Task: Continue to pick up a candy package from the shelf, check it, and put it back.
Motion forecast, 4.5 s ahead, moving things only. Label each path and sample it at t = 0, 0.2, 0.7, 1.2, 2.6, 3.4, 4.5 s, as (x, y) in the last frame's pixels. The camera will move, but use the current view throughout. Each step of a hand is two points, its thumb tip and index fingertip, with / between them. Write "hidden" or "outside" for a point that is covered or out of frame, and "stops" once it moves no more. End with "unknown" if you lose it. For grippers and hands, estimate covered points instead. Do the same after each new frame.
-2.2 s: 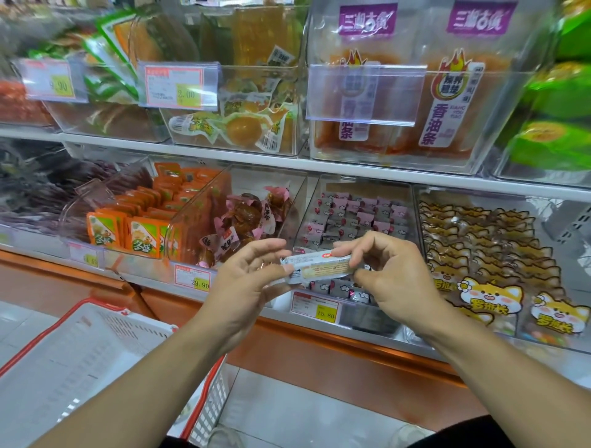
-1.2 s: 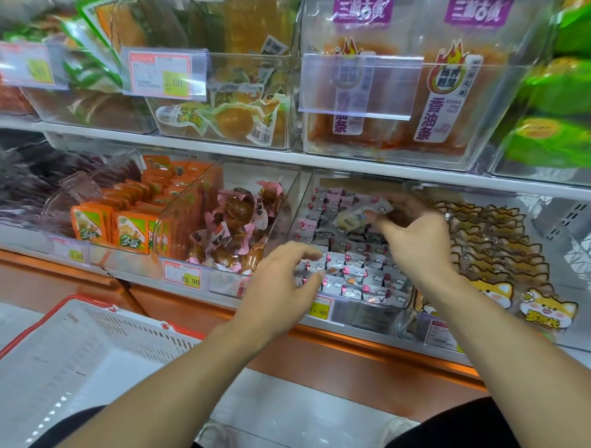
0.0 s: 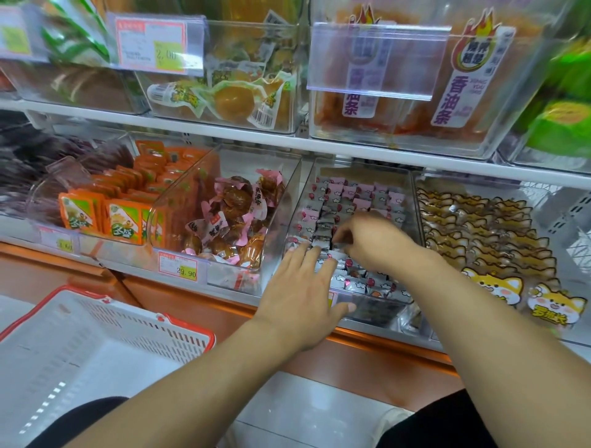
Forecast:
silver-grey candy package: (339, 249) (339, 249) (341, 253) (354, 210) (342, 244) hidden hidden
silver-grey candy package: hidden hidden hidden hidden hidden (335, 208) (325, 239)
left hand: (356, 297)/(334, 251) (356, 299)/(335, 252) (356, 299)/(336, 245) (352, 305)/(336, 246) (360, 308)/(340, 236) (354, 312)/(337, 243) (302, 266)/(285, 245)
right hand: (344, 246)/(336, 245) (348, 244)/(341, 249) (341, 250)/(344, 254) (372, 189)/(371, 184) (348, 237)/(344, 240) (354, 184)/(350, 183) (349, 262)/(359, 229)

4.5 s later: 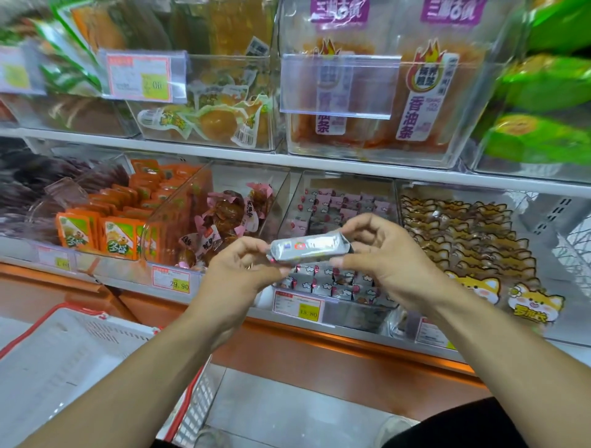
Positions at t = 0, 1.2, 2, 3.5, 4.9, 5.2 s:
silver-grey candy package: (308, 248) (328, 220) (335, 217) hidden hidden hidden
silver-grey candy package: hidden hidden hidden (297, 231) (286, 262) (337, 207)
left hand: (288, 275)/(272, 255) (301, 236)/(299, 235) (344, 263)/(314, 249) (345, 291)/(311, 254) (250, 266)/(253, 255) (284, 256)/(284, 242)
right hand: (332, 268)/(340, 237) (349, 213)/(354, 206) (341, 206)/(348, 189) (303, 220)/(299, 219) (319, 275)/(322, 271) (353, 204)/(359, 202)

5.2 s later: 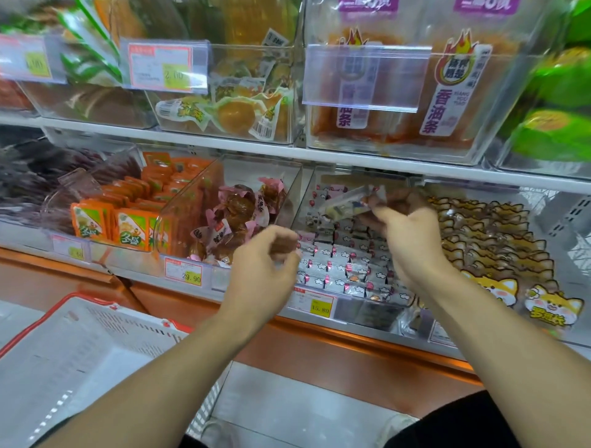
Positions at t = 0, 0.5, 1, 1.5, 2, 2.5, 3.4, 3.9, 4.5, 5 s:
silver-grey candy package: (352, 203) (326, 210) (309, 226) hidden hidden hidden hidden hidden hidden hidden
pink candy package: hidden hidden hidden (311, 223) (324, 205) (312, 225) (305, 248) (333, 201) (311, 225) hidden
left hand: (298, 251)/(298, 237) (356, 277)/(314, 245) (351, 279)/(318, 248) (355, 280)/(320, 245) (351, 279)/(322, 248) (285, 231)/(289, 232) (288, 253)/(284, 241) (303, 236)/(294, 232) (321, 261)/(317, 219) (338, 250)/(319, 229)
right hand: (368, 201)/(375, 199) (337, 194)/(343, 192) (310, 215)/(319, 213) (316, 223)/(310, 219) (338, 185)/(338, 188) (350, 224)/(342, 220) (331, 267)/(332, 228) (349, 206)/(346, 196) (323, 227)/(308, 226) (334, 221)/(328, 229)

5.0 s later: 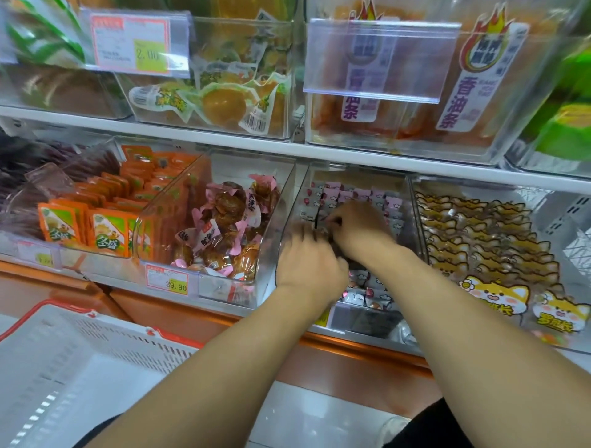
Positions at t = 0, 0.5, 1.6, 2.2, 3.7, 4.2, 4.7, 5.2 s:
silver-grey candy package: hidden (341, 201) (302, 252) (298, 257) (325, 222) hidden hidden hidden
silver-grey candy package: hidden hidden hidden hidden hidden hidden (352, 210) (332, 236)
left hand: (336, 254)/(315, 230) (339, 254)/(306, 210) (264, 242)/(260, 246) (284, 270)/(275, 247) (354, 281)/(324, 237) (363, 260)/(337, 226) (361, 254)/(334, 230) (317, 251)/(314, 243)
right hand: (331, 222)/(325, 231) (364, 181)/(360, 180) (338, 243)/(331, 251) (314, 264)/(327, 232) (329, 225)/(328, 207) (348, 219)/(340, 215) (367, 195)/(365, 193) (373, 232)/(366, 229)

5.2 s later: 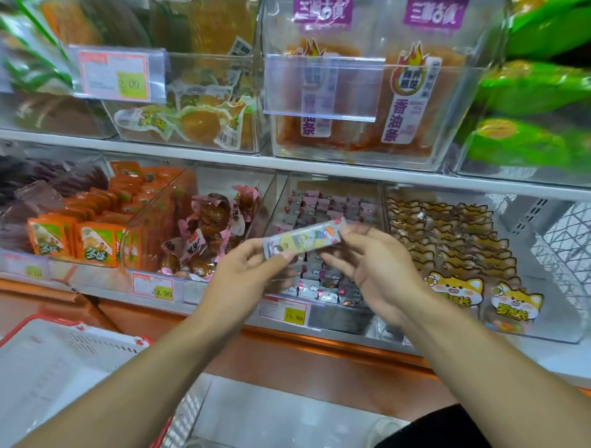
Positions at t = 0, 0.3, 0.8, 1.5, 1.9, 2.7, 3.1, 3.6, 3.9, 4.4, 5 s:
silver-grey candy package: (304, 239) (289, 257) (289, 257) (304, 243) (340, 203) hidden hidden hidden hidden hidden hidden
silver-grey candy package: hidden hidden hidden hidden hidden hidden (334, 224) (321, 218) (298, 242) (285, 268) (280, 254)
left hand: (288, 252)/(288, 247) (271, 272)/(271, 248) (273, 270)/(263, 252) (283, 275)/(270, 246) (327, 277)/(311, 242) (338, 256)/(329, 235) (339, 257)/(315, 220) (311, 232)/(300, 221) (283, 263)/(273, 244) (257, 259)/(264, 253) (270, 270)/(270, 252)
right hand: (341, 234)/(336, 232) (316, 245)/(317, 249) (306, 259)/(304, 239) (319, 238)/(328, 225) (337, 208)/(348, 193) (337, 242)/(328, 239) (344, 210)/(337, 213) (359, 204)/(354, 199) (338, 234)/(329, 241) (304, 283)/(309, 246) (290, 279)/(299, 252)

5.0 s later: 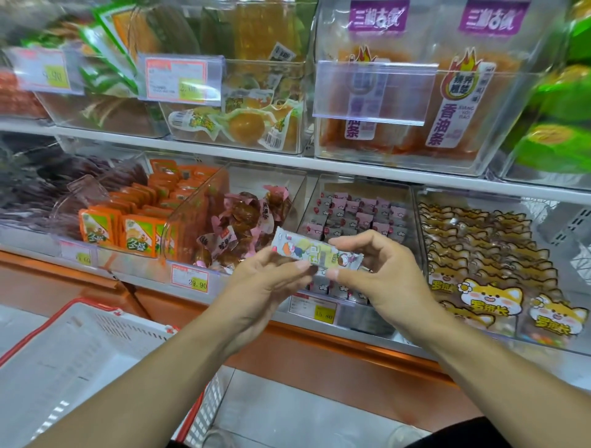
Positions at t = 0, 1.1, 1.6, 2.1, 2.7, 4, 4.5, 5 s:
silver-grey candy package: (316, 252) (371, 230) hidden hidden hidden hidden hidden hidden
silver-grey candy package: hidden hidden hidden (387, 227) (344, 247) (316, 273) (325, 260) (402, 219)
left hand: (307, 267)/(304, 250) (365, 271)/(351, 245) (388, 268)/(369, 247) (393, 271)/(370, 245) (316, 254)/(317, 246) (282, 237)/(306, 245) (325, 261)/(330, 261) (358, 259)/(355, 245)
right hand: (326, 277)/(335, 251) (364, 237)/(362, 222) (391, 236)/(384, 230) (404, 203)/(398, 203) (384, 247)/(380, 243) (335, 280)/(325, 278) (322, 286)/(342, 269) (399, 213)/(406, 203)

